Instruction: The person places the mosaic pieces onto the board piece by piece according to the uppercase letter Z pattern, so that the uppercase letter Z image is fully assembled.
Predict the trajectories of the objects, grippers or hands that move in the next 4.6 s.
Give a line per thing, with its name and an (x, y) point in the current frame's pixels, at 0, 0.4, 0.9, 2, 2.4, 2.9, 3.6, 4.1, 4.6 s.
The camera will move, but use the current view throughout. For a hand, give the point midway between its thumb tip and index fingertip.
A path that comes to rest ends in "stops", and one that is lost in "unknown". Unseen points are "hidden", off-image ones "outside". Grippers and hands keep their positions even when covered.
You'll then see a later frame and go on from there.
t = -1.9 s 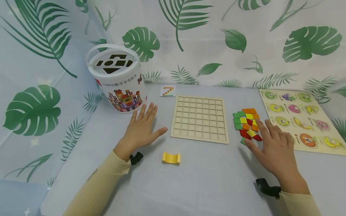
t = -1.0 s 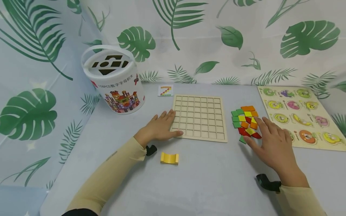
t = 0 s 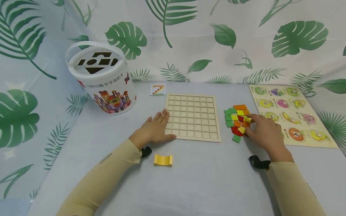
orange square mosaic tile: (245, 124) (245, 124) (243, 123) (184, 100) (177, 98) stops
right hand: (252, 123) (251, 126) (249, 124) (190, 100) (184, 97) (184, 97) (196, 98) (223, 102) (239, 120)

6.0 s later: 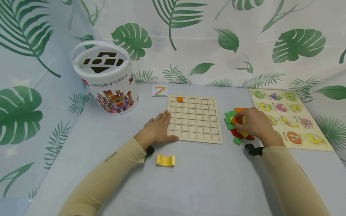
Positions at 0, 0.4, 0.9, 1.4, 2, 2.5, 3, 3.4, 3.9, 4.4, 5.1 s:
orange square mosaic tile: (235, 121) (219, 114) (201, 105) (191, 102) (186, 101) stops
right hand: (240, 123) (226, 115) (206, 106) (197, 103) (192, 101) (190, 100) (191, 100) (191, 100) (191, 100) (198, 102) (221, 106)

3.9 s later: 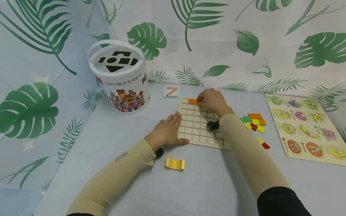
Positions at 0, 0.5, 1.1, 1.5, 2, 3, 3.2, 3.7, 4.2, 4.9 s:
orange square mosaic tile: (262, 122) (262, 122) (262, 122) (262, 122) (262, 122) (264, 123) (264, 123) (264, 123) (258, 121) (234, 111)
right hand: (204, 102) (210, 105) (235, 110) (255, 117) (265, 121) (269, 126) (268, 126) (267, 127) (263, 123) (240, 112)

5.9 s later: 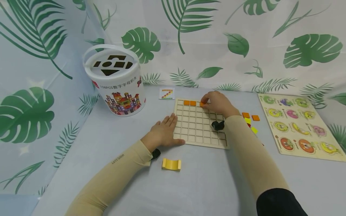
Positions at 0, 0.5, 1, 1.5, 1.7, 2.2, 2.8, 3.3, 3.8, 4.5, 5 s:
orange square mosaic tile: (256, 118) (256, 118) (256, 118) (256, 118) (256, 118) (256, 118) (257, 117) (258, 118) (252, 115) (227, 107) (212, 105)
right hand: (208, 105) (205, 104) (205, 104) (215, 106) (223, 108) (242, 112) (257, 118) (261, 120) (256, 116) (232, 108) (216, 105)

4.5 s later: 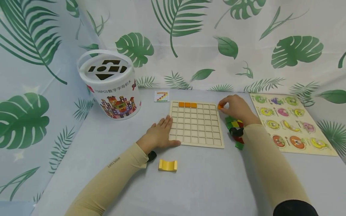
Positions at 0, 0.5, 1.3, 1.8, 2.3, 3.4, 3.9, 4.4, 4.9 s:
orange square mosaic tile: (220, 107) (205, 106) (200, 106) stops
orange square mosaic tile: (239, 114) (239, 114) (239, 114) hidden hidden (240, 114) (233, 110) (214, 107) (206, 106)
right hand: (225, 108) (210, 106) (205, 105) (212, 106) (231, 110) (245, 115) (237, 111) (219, 107) (211, 106)

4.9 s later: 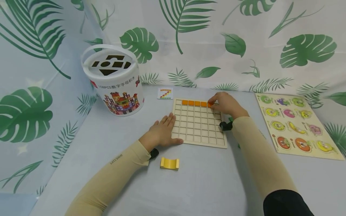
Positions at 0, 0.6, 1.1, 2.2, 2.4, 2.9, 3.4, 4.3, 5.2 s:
yellow square mosaic tile: hidden hidden hidden (245, 119) (246, 119) (239, 114) (220, 112) (210, 110) (211, 110)
right hand: (215, 105) (215, 105) (223, 108) (248, 121) (249, 122) (245, 116) (226, 113) (216, 110) (224, 114)

